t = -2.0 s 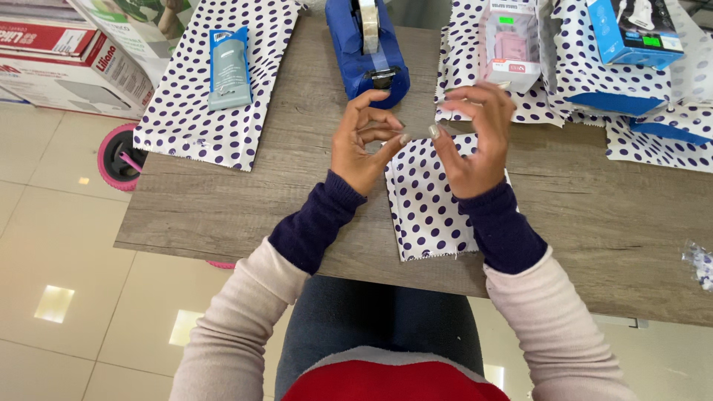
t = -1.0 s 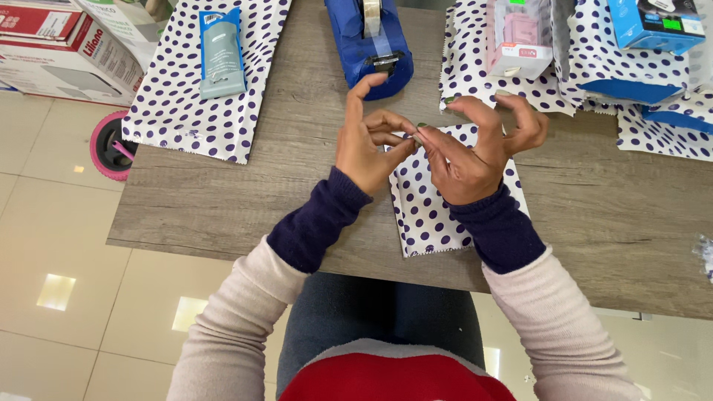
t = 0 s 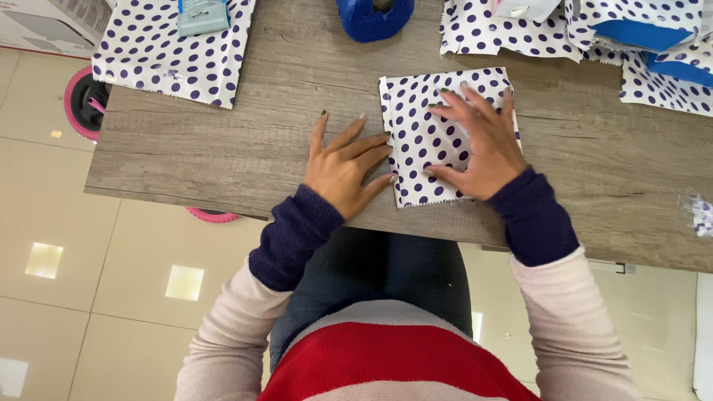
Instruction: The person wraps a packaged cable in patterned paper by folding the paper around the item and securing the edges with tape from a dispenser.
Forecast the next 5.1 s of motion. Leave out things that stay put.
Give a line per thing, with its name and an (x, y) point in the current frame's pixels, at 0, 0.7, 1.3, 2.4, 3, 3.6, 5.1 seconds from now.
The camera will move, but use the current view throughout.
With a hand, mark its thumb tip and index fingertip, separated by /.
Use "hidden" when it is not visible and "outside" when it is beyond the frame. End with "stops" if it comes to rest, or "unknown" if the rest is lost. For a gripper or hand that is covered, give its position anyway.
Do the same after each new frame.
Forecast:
small polka-dot paper package: (449, 136) (453, 142) (455, 141) (451, 141) (419, 144) (435, 151) (441, 135)
piece of clear tape: (429, 111) (394, 154) (393, 155) (393, 149) hidden hidden hidden
left hand: (395, 174)/(389, 151) (395, 194)/(387, 154) (397, 195)/(387, 154) (394, 193)/(399, 141) (419, 205)/(432, 176) (409, 229)/(400, 205) (394, 176)/(409, 176)
right hand: (422, 167)/(444, 97) (397, 157)/(405, 160) (394, 157)/(408, 159) (463, 109)/(474, 101) (505, 172)/(473, 146) (475, 219)/(470, 210) (469, 188)/(459, 187)

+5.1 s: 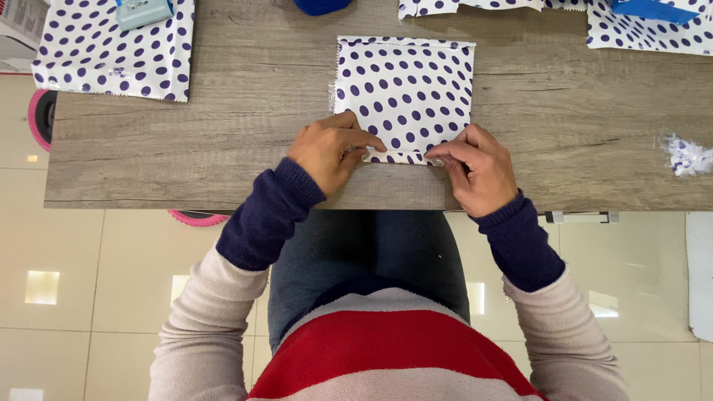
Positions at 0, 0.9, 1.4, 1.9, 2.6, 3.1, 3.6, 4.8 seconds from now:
small polka-dot paper package: (403, 100) (400, 100) (401, 99) (398, 99) (389, 95) (390, 95) (390, 94) (392, 78)
left hand: (363, 151)/(378, 149) (358, 158)/(360, 170) (360, 155)/(364, 156) (355, 154)/(365, 158) (372, 172)/(374, 170) (374, 182)/(381, 156) (366, 153)/(368, 161) (368, 151)/(373, 152)
right hand: (441, 154)/(430, 153) (445, 164)/(431, 170) (442, 164)/(429, 158) (447, 163)/(420, 162) (419, 170)/(406, 167) (431, 178)/(411, 160) (428, 153)/(424, 156) (409, 147)/(400, 142)

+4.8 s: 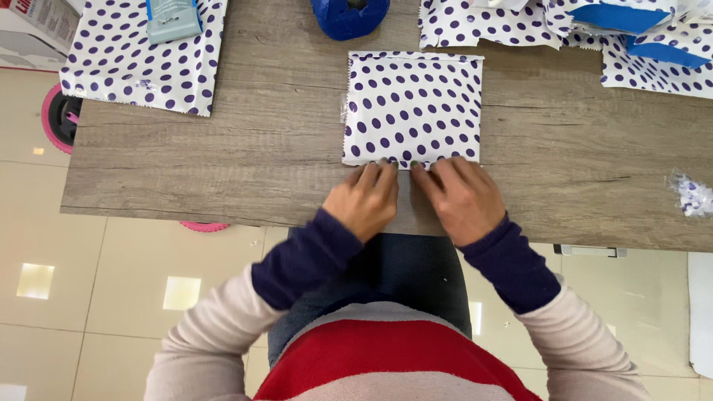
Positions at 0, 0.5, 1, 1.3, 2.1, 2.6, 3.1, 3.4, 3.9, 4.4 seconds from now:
small polka-dot paper package: (413, 109) (411, 110) (413, 110) (411, 112) (385, 120) (355, 142) (311, 139) (303, 132) (301, 123) (301, 119)
piece of clear tape: hidden hidden hidden hidden hidden hidden hidden outside outside (365, 2)
left hand: (385, 179)/(390, 180) (386, 184)/(380, 164) (401, 196)/(391, 162) (404, 204)/(400, 162) (393, 180)/(389, 183) (376, 224)/(413, 158) (373, 180)/(368, 115) (363, 154)/(353, 83) (363, 147)/(340, 13) (362, 145)/(345, 12)
right hand: (427, 177)/(417, 171) (450, 187)/(431, 172) (448, 202)/(432, 171) (455, 202)/(434, 173) (474, 176)/(433, 167) (466, 157)/(423, 150) (380, 2)/outside outside outside (368, 19)/(376, 46)

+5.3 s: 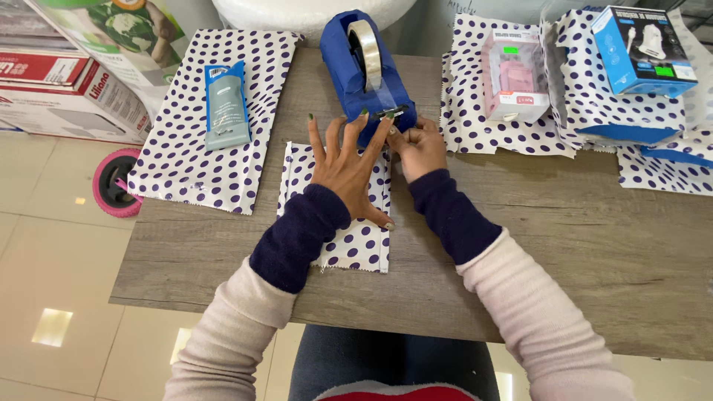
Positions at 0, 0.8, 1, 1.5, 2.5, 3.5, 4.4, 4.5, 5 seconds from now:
small polka-dot paper package: (335, 206) (345, 217) stops
piece of clear tape: (394, 127) (423, 144) (415, 143) (407, 155) (412, 164) (416, 172) (407, 186) (401, 187) (395, 187)
left hand: (387, 230)/(386, 118) (399, 240)/(400, 135) (408, 182)/(395, 137) (408, 162)/(409, 159) (401, 186)/(411, 170) (405, 197)/(412, 171) (403, 213)/(387, 165) stops
right hand: (391, 130)/(398, 150) (399, 207)/(421, 160) (399, 206)/(418, 162) (396, 206)/(412, 158) (422, 166)/(419, 152) (418, 166)/(428, 175) (411, 179)/(411, 186) (407, 183)/(406, 186) (398, 178)/(400, 179)

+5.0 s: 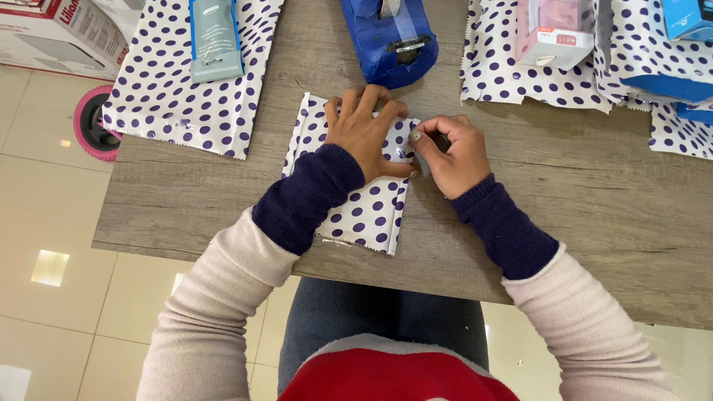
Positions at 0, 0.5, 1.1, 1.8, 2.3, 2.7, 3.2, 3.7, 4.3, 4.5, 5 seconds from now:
blue tape dispenser: (389, 33) (389, 33) (389, 33) (389, 33) (371, 15) (381, 14) (383, 15) (378, 21) (379, 14) stops
piece of clear tape: hidden hidden hidden (397, 20) (407, 41) (413, 50) (417, 57) (410, 67) (419, 93) (409, 95) (407, 79)
left hand: (413, 176)/(401, 119) (409, 175)/(401, 121) (409, 181)/(400, 121) (377, 76)/(374, 34) (382, 64)/(380, 52) (375, 67)/(398, 36) (361, 66)/(409, 39) (362, 69)/(412, 43) (419, 102)/(414, 84) (411, 94)/(406, 83) (403, 85)/(403, 79)
right hand: (412, 134)/(414, 136) (407, 146)/(416, 132) (434, 102)/(436, 97) (409, 15)/(405, 33) (415, 47)/(413, 55) (419, 56)/(415, 65) (419, 56)/(414, 77) (406, 63)/(407, 88) (432, 95)/(419, 97) (419, 103)/(413, 99) (392, 126)/(411, 89)

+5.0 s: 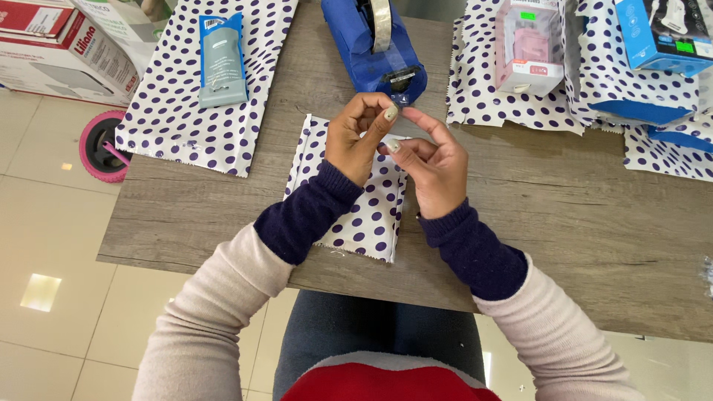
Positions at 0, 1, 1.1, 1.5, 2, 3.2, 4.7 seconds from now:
piece of clear tape: (400, 105) (413, 111) (418, 112) (413, 117) (443, 118) (411, 132) (392, 205)
left hand: (397, 110)/(396, 105) (410, 127)/(407, 118) (411, 129)/(409, 120) (408, 130)/(408, 122) (409, 141)/(381, 107) (377, 239)/(383, 246) (382, 244)/(381, 241)
right hand: (386, 146)/(404, 113) (437, 109)/(438, 107) (430, 110)/(433, 105) (415, 114)/(418, 109) (445, 108)/(453, 115) (388, 218)/(414, 149) (391, 209)/(395, 209)

